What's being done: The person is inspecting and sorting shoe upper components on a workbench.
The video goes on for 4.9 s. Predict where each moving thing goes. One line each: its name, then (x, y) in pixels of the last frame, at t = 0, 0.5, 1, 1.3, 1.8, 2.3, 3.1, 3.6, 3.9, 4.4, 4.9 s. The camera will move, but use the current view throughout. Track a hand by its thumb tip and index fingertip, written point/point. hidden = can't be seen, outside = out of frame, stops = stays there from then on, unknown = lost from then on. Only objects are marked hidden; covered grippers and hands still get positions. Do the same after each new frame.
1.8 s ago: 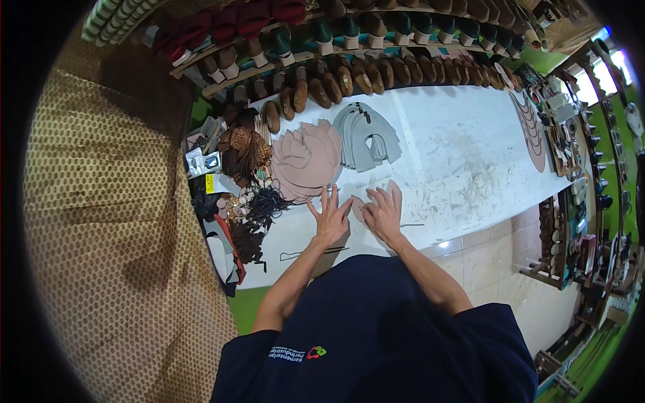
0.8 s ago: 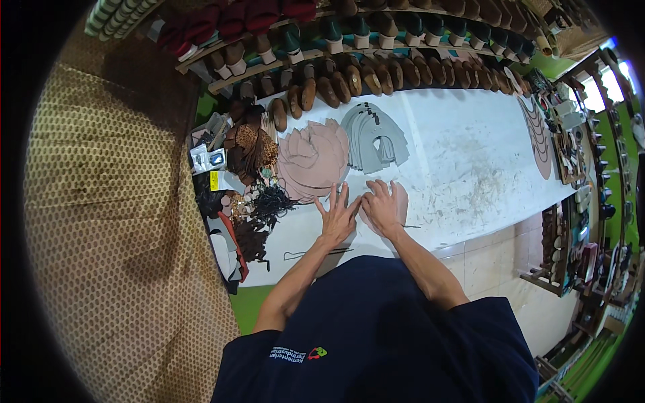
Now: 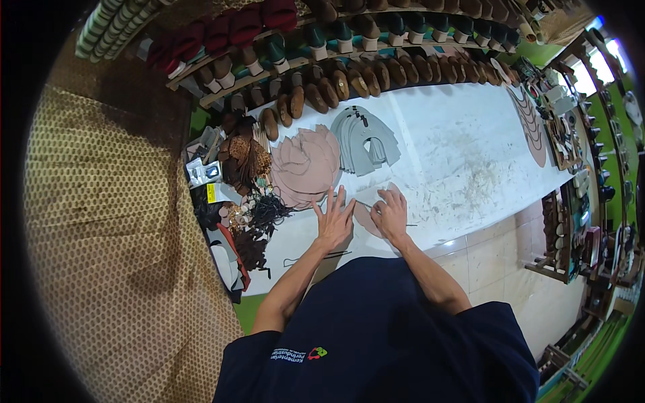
thin black trim cord: (367, 206) (367, 206) (366, 208) (366, 208) (368, 210) (367, 210) (377, 217) stops
right hand: (374, 209)/(377, 208) (372, 211)/(375, 210) (370, 213)/(374, 212) (370, 213)/(373, 212) (372, 215)/(375, 213) (372, 215)/(373, 214) (388, 225)/(390, 218) (388, 223)/(390, 220) (390, 220)/(391, 217) (389, 215)/(390, 212) (388, 213)/(389, 211)

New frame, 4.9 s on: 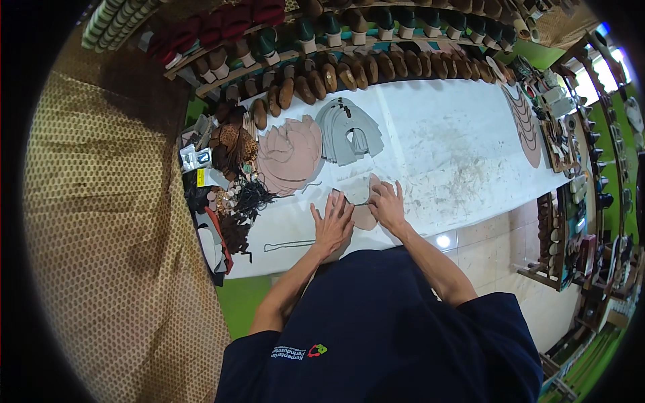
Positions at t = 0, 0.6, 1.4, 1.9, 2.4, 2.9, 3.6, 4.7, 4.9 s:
right hand: (370, 205)/(372, 203) (369, 205)/(371, 202) (376, 213)/(378, 209) (378, 202)/(381, 199) (378, 200)/(379, 197) (377, 196)/(378, 194) (381, 199)/(383, 194) (376, 186)/(377, 181) (374, 186)/(376, 181)

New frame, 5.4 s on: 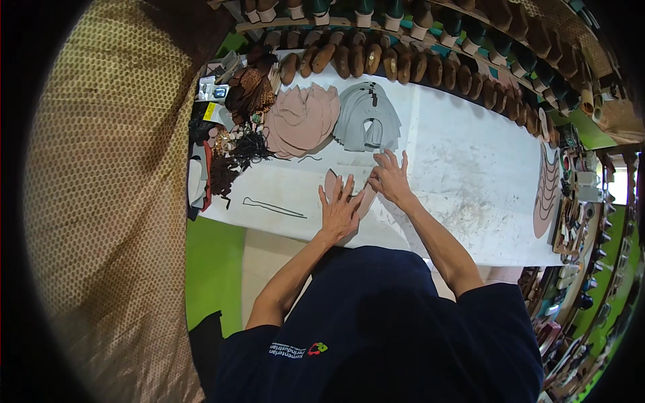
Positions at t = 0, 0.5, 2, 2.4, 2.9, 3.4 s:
thin black trim cord: (355, 195) (355, 194) (362, 187) stops
left hand: (354, 212)/(365, 191) (356, 211)/(365, 187) (366, 197)/(367, 183) stops

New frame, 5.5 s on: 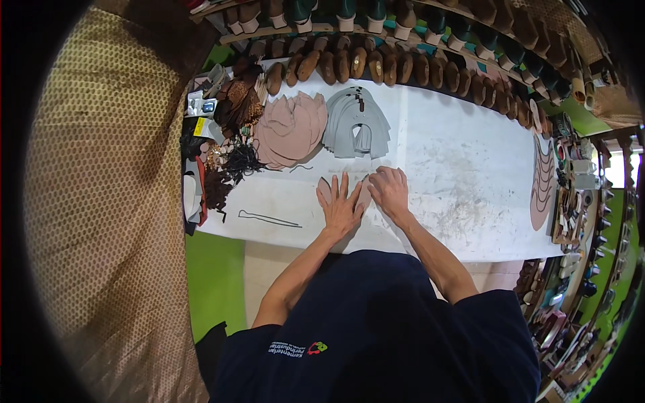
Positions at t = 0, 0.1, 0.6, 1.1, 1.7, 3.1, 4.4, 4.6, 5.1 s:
pink U-shaped shoe upper: (360, 205) (359, 207) (347, 213) (344, 214) (337, 213) (391, 228) (531, 252) (535, 245) (538, 234)
thin black trim cord: (355, 194) (353, 197) (344, 202) (342, 202) (338, 202) (393, 216) (532, 245) (536, 237) (539, 226)
left hand: (362, 205)/(360, 183) (362, 205)/(359, 181) (340, 213)/(332, 192) (336, 216)/(334, 197) (336, 215)/(329, 186) (372, 202)/(367, 199) (512, 232)/(507, 229) (514, 227)/(510, 225) (516, 216)/(513, 216)
right hand: (372, 185)/(370, 176) (370, 188)/(366, 177) (371, 196)/(360, 182) (368, 209)/(355, 197) (355, 219)/(345, 200) (415, 222)/(418, 222) (536, 248)/(535, 247) (540, 240)/(539, 240) (542, 226)/(542, 225)

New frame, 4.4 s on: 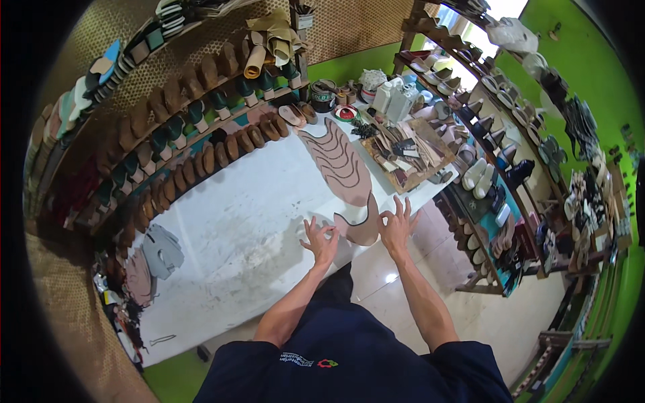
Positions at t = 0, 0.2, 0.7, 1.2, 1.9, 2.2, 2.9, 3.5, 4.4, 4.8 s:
pink U-shaped shoe upper: (361, 233) (365, 221) (363, 207) (362, 203) stops
thin black trim cord: (357, 225) (360, 213) (358, 200) (357, 196) stops
left hand: (339, 230)/(336, 231) (342, 223)/(340, 224) (339, 211)/(338, 213) (335, 208)/(333, 209) (332, 206)/(331, 208) (333, 206)/(331, 208) (354, 214)/(338, 205) (325, 240)/(299, 233) unknown
right hand: (380, 218)/(381, 218) (382, 207)/(383, 206) (378, 192)/(378, 190) (376, 188)/(376, 188) (373, 190)/(374, 188) (372, 195)/(371, 187) (367, 215)/(363, 195) (338, 233)/(331, 219) (240, 322)/(232, 317) (192, 301)/(188, 299)

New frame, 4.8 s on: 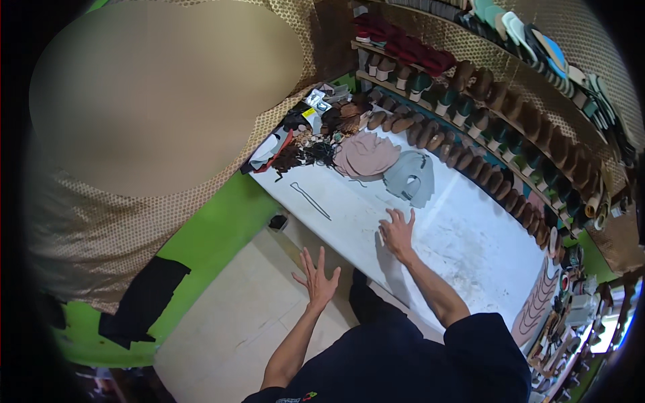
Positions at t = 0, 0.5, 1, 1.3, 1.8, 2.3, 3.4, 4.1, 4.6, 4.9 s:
pink U-shaped shoe upper: (371, 158) (371, 158) (365, 162) (366, 158) (373, 127) (397, 136) (367, 228) stops
thin black trim cord: (310, 200) (310, 200) (310, 200) (310, 200) (310, 200) (310, 200) (310, 200) (359, 230) (368, 228) (365, 224)
right hand: (382, 229)/(381, 224) (371, 185)/(369, 178) (370, 173)/(371, 170) (373, 162)/(375, 160) (388, 127)/(392, 127) (403, 156)/(406, 152) (332, 227)/(336, 225) (379, 258)/(383, 259) (388, 269)/(391, 268) (376, 246)/(383, 245)

